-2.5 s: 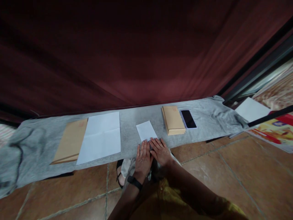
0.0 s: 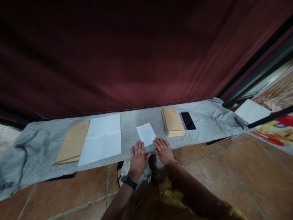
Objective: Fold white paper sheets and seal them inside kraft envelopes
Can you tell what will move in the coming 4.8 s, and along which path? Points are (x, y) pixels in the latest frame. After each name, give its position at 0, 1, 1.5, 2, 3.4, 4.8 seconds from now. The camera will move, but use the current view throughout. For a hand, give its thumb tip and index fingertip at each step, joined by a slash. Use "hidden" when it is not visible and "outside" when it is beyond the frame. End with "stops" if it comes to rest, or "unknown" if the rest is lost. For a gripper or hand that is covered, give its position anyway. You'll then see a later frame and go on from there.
left hand: (149, 153)/(144, 143) (152, 144)/(151, 147) (143, 148)/(142, 147) (143, 145)/(142, 144) (156, 156)/(156, 146) (149, 159)/(145, 148)
right hand: (156, 150)/(153, 142) (154, 150)/(154, 140) (157, 141)/(150, 142) (157, 147)/(153, 150) (154, 139)/(150, 133) (153, 144)/(151, 136)

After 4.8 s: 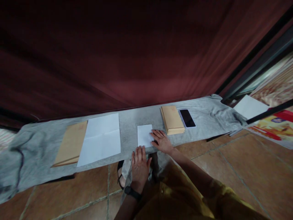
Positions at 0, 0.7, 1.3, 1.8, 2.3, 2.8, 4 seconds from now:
folded white paper: (145, 136) (145, 135) (145, 135) (145, 135) (145, 135) (145, 132) (151, 135)
left hand: (149, 158)/(144, 147) (151, 158)/(149, 145) (151, 159)/(147, 147) (150, 152)/(148, 144) (150, 148)/(148, 140) (139, 137)/(141, 138) (128, 145)/(131, 140)
right hand: (152, 143)/(150, 135) (152, 151)/(148, 143) (155, 150)/(150, 143) (156, 143)/(151, 137) (154, 140)/(153, 137) (157, 137)/(157, 127) (161, 137)/(157, 136)

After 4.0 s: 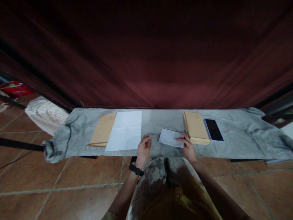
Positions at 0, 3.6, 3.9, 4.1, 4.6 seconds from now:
kraft envelope: (103, 129) hidden hidden (130, 129) (142, 131)

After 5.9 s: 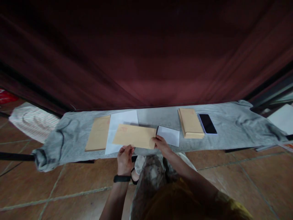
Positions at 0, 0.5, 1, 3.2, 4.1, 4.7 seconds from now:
kraft envelope: (135, 136) (141, 132) (140, 132) (135, 141) (137, 140) (138, 139)
left hand: (131, 146)/(128, 148) (139, 149)/(138, 142) (132, 149)/(134, 147) (147, 152)/(148, 131) (150, 149)/(152, 131) (151, 149)/(155, 132)
right hand: (152, 140)/(150, 140) (155, 138)/(156, 136) (154, 137)/(154, 135) (152, 142)/(150, 142) (157, 144)/(154, 144) (152, 141)/(149, 139)

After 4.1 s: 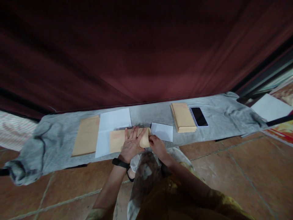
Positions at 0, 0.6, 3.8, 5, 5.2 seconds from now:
left hand: (144, 148)/(145, 129) (145, 148)/(148, 130) (138, 148)/(140, 129) (133, 148)/(131, 129) (133, 149)/(131, 130)
right hand: (151, 142)/(148, 141) (145, 139)/(142, 138) (149, 138)/(149, 132) (156, 145)/(153, 138) (153, 147)/(150, 139)

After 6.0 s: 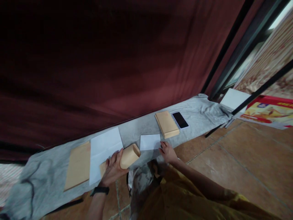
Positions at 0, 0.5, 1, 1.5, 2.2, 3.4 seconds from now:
kraft envelope: (120, 161) (119, 159) (120, 159) (121, 158) (121, 159) (125, 156)
right hand: (159, 149)/(158, 144) (156, 143)/(160, 139) (155, 141)/(157, 141) (154, 142)/(155, 142) (154, 144)/(152, 144) (153, 144)/(153, 144)

